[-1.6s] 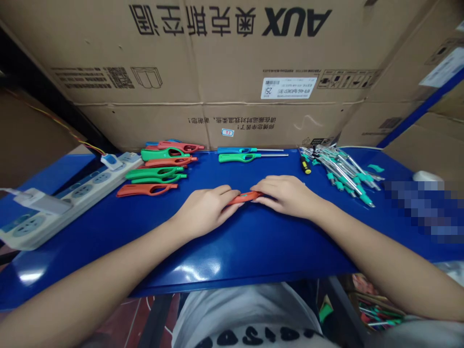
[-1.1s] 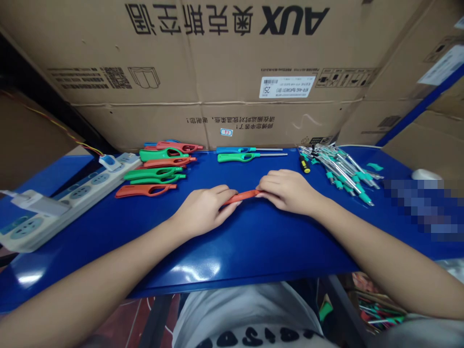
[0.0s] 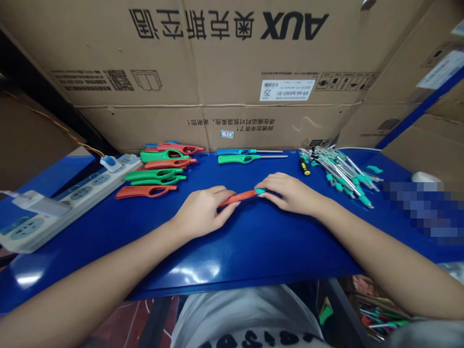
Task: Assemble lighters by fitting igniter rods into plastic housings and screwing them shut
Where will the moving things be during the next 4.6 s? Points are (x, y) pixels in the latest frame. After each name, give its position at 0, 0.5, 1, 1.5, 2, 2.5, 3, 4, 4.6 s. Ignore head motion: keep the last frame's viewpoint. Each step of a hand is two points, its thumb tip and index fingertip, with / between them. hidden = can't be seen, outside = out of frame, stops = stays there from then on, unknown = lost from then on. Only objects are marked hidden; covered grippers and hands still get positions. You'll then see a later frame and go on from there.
orange lighter with metal rod: (236, 198) (235, 201) (238, 201) (255, 204) (257, 206) (263, 224) (265, 212) stops
small teal plastic collar: (260, 191) (258, 198) (260, 197) (282, 199) (282, 199) hidden hidden hidden hidden
black and yellow screwdriver: (304, 167) (304, 167) (304, 167) (304, 167) (311, 153) (225, 194) (252, 160) (275, 165) (276, 168)
left hand: (237, 204)/(237, 202) (240, 203)/(234, 216) (241, 208)/(242, 202) (239, 212)/(240, 201) (241, 216)/(250, 205) (248, 235)/(263, 221) (255, 227)/(261, 211) (248, 202)/(248, 200) (251, 212)/(251, 212)
right hand: (260, 196)/(255, 195) (262, 201)/(255, 198) (261, 200)/(259, 200) (283, 192)/(285, 184) (303, 157)/(304, 151) (235, 198)/(228, 189) (263, 151)/(258, 157) (282, 150)/(276, 159) (280, 152)/(274, 163)

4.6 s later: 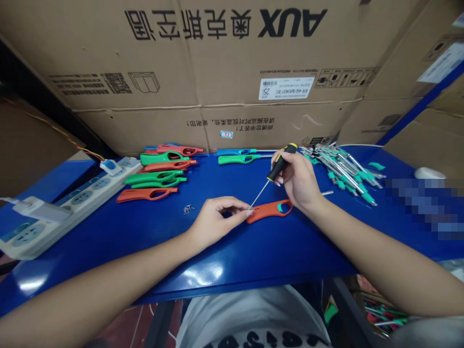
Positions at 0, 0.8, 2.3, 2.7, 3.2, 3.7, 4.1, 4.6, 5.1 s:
black and yellow screwdriver: (278, 168) (278, 169) (263, 181) (275, 170) (272, 178) (267, 179) (266, 180) (257, 178) (258, 180)
left hand: (252, 212)/(252, 213) (256, 218)/(255, 220) (259, 231)/(259, 235) (250, 224)/(255, 205) (253, 224)/(258, 210) (253, 225)/(258, 211) (254, 225)/(257, 216) (254, 224)/(256, 215) (254, 226)/(257, 209)
right hand: (281, 152)/(275, 163) (279, 156)/(274, 165) (253, 186)/(250, 155) (263, 176)/(270, 140) (257, 188)/(263, 153) (254, 193)/(253, 161) (259, 192)/(251, 160) (247, 188)/(236, 160) (251, 187)/(238, 161)

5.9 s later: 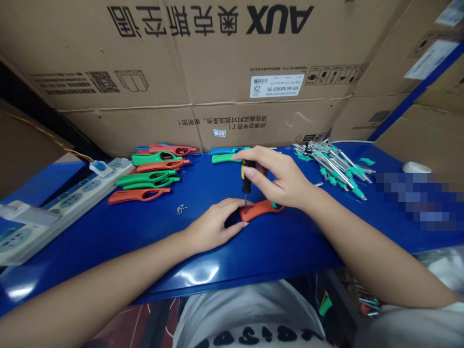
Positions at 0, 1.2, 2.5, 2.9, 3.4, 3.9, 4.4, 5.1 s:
black and yellow screwdriver: (247, 178) (258, 179) (256, 179) (256, 179) (258, 180) (260, 183) (261, 191) (249, 181)
right hand: (247, 173)/(233, 160) (242, 187)/(241, 170) (243, 187)/(239, 169) (247, 180)/(240, 165) (246, 185)/(243, 171) (245, 188)/(245, 176) (248, 197)/(246, 181) (248, 184)/(234, 169)

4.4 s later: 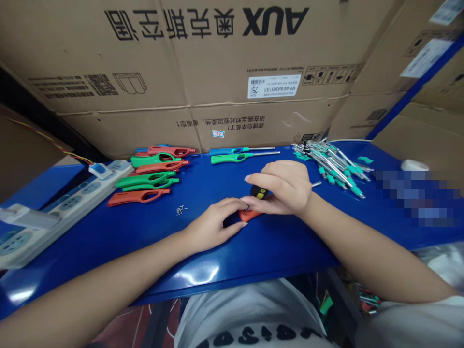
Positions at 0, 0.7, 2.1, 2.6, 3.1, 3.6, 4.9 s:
black and yellow screwdriver: (259, 191) (247, 181) (255, 181) (249, 182) (246, 181) (243, 180) (256, 166)
left hand: (247, 223)/(252, 212) (247, 224)/(252, 211) (247, 224)/(253, 212) (247, 223)/(253, 211) (247, 222)/(253, 211) (245, 222)/(252, 211) (237, 218)/(244, 204)
right hand: (246, 197)/(244, 182) (245, 184)/(231, 170) (242, 188)/(239, 175) (247, 177)/(233, 169) (240, 178)/(233, 169) (247, 179)/(226, 170) (259, 159)/(249, 145)

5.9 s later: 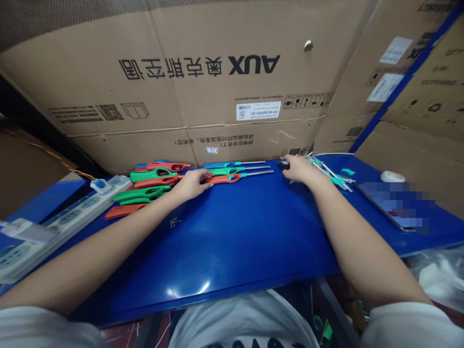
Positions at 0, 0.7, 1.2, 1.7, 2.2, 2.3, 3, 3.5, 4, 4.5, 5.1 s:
black and yellow screwdriver: (283, 167) (274, 173) (274, 173) (277, 173) (287, 170) (288, 171) (291, 175) stops
green lighter housing half: (141, 193) (141, 193) (141, 193) (146, 191) (150, 190) (151, 190) (226, 213) (229, 206) (238, 219) (236, 218) (233, 217)
green lighter housing half: hidden hidden hidden hidden hidden hidden (227, 215) (230, 209) (229, 203) (220, 198) (220, 198)
left hand: (214, 184)/(214, 178) (211, 184)/(210, 177) (196, 177)/(196, 172) (159, 200)/(150, 188) (158, 199)/(151, 187) (156, 199)/(151, 188) (225, 220)/(232, 209) (220, 218)/(225, 204) (217, 213)/(222, 197) (228, 222)/(230, 211) (223, 225)/(223, 220)
right hand: (285, 172)/(281, 162) (274, 181)/(275, 176) (271, 179)/(275, 176) (278, 180)/(278, 175) (288, 179)/(288, 172) (290, 179)/(290, 172) (245, 216)/(244, 215) (254, 209)/(253, 207) (255, 208)/(259, 209) (261, 194)/(267, 197) (312, 174)/(316, 173)

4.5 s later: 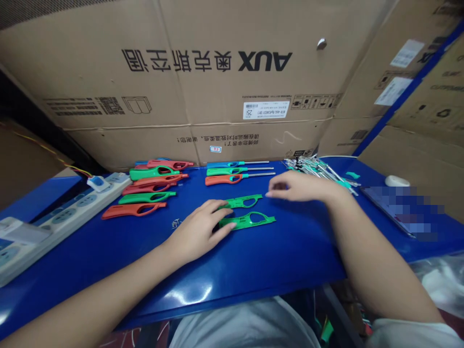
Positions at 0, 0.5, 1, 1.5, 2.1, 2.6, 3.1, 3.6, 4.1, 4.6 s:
green lighter housing half: (245, 221) (240, 220) (238, 216) (235, 215) (224, 214) stops
metal igniter rod with wires: hidden hidden (323, 171) (302, 167) (270, 161) (247, 193) (247, 214) stops
left hand: (234, 224)/(236, 213) (228, 228)/(228, 222) (225, 224)/(226, 219) (223, 223)/(222, 218) (211, 220)/(212, 209) (224, 213)/(230, 190) (223, 207)/(227, 205) (218, 209)/(224, 210) (220, 212)/(224, 214) (220, 213)/(225, 214)
right hand: (268, 196)/(274, 199) (318, 177)/(322, 176) (323, 180)/(324, 181) unknown

